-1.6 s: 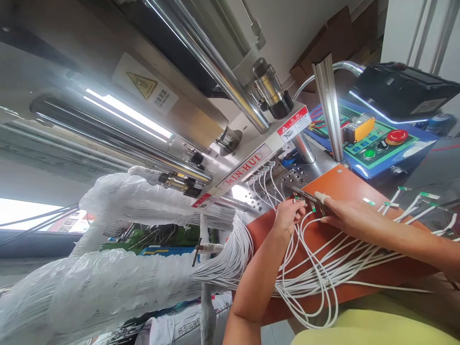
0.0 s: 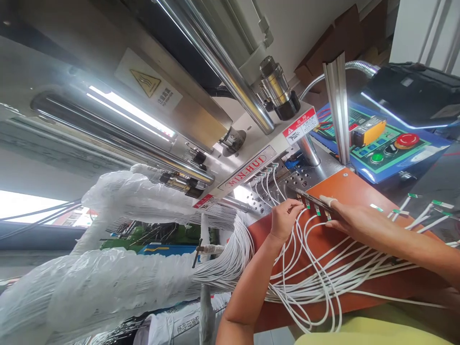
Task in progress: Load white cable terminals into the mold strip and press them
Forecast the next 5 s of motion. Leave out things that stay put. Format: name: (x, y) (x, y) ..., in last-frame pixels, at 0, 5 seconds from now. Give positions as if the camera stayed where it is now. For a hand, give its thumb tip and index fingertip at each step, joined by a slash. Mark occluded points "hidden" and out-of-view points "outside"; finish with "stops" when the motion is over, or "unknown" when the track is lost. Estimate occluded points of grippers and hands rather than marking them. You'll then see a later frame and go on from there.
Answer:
metal mold strip: (318, 202) (308, 235)
bunch of white cables with terminals: (300, 240) (309, 244)
bunch of white cables with terminals: (267, 188) (230, 212)
left hand: (303, 205)/(303, 205) (239, 210)/(246, 217)
right hand: (330, 220)/(322, 203) (289, 173)/(289, 172)

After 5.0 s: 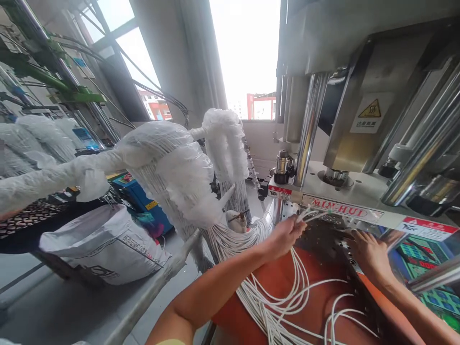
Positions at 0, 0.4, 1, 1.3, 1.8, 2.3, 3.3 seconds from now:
metal mold strip: (365, 295) (365, 295) (376, 303) (361, 283) (358, 286) stops
metal mold strip: (346, 232) (402, 292) (366, 274) (363, 269) (378, 285) stops
bunch of white cables with terminals: (305, 218) (250, 208) hidden hidden hidden hidden hidden
left hand: (305, 223)/(303, 233) (248, 181)/(239, 182) (344, 280)/(358, 272) (339, 276)/(338, 269) (346, 273)/(340, 269) (336, 276)/(340, 281) (335, 275)/(338, 280)
right hand: (349, 238)/(346, 237) (453, 331)/outside (391, 297)/(389, 297) (383, 305)/(382, 295) (372, 333)/(376, 324) (366, 326)/(370, 320) (366, 326)/(369, 318)

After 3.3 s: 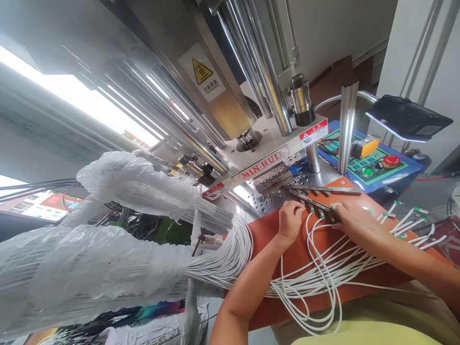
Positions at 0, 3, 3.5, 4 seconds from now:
metal mold strip: (314, 203) (273, 171) hidden hidden
bunch of white cables with terminals: (310, 240) (284, 206) (288, 213) (285, 212)
left hand: (301, 208)/(304, 211) (261, 179)/(259, 175) (280, 182)/(278, 173) (277, 185)/(274, 175)

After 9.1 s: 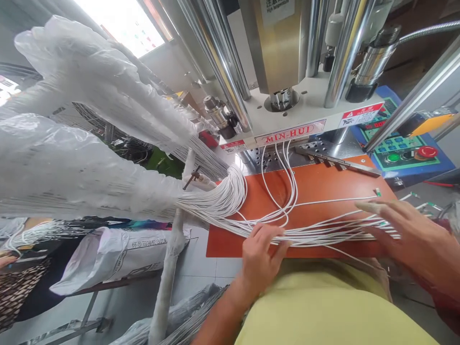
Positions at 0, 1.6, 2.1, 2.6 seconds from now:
bunch of white cables with terminals: (320, 233) hidden hidden (318, 221)

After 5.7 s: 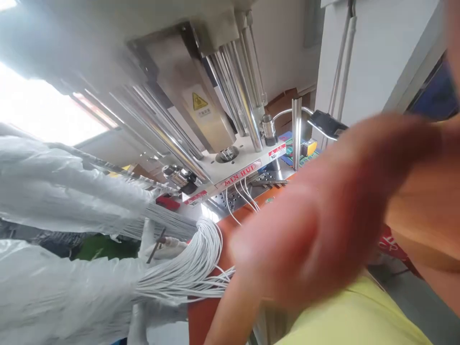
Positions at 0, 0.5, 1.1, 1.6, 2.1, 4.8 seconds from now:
bunch of white cables with terminals: hidden (282, 245) (276, 234) (276, 230) (280, 226) (274, 232)

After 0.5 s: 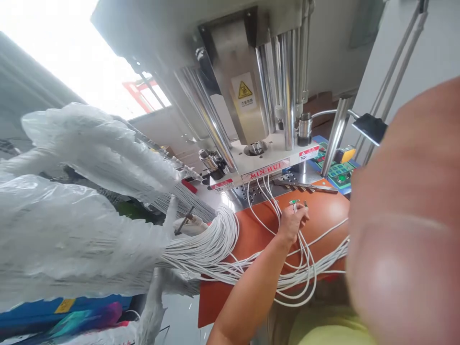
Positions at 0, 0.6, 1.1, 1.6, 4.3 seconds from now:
metal mold strip: (305, 188) (305, 188) (295, 183) (298, 185) (300, 182)
bunch of white cables with terminals: (303, 241) (297, 230) (297, 226) (301, 223) (293, 228)
left hand: (310, 204)/(305, 211) (308, 204)/(304, 210) (308, 202)/(304, 207) (312, 199)/(305, 203) (293, 201)/(296, 196)

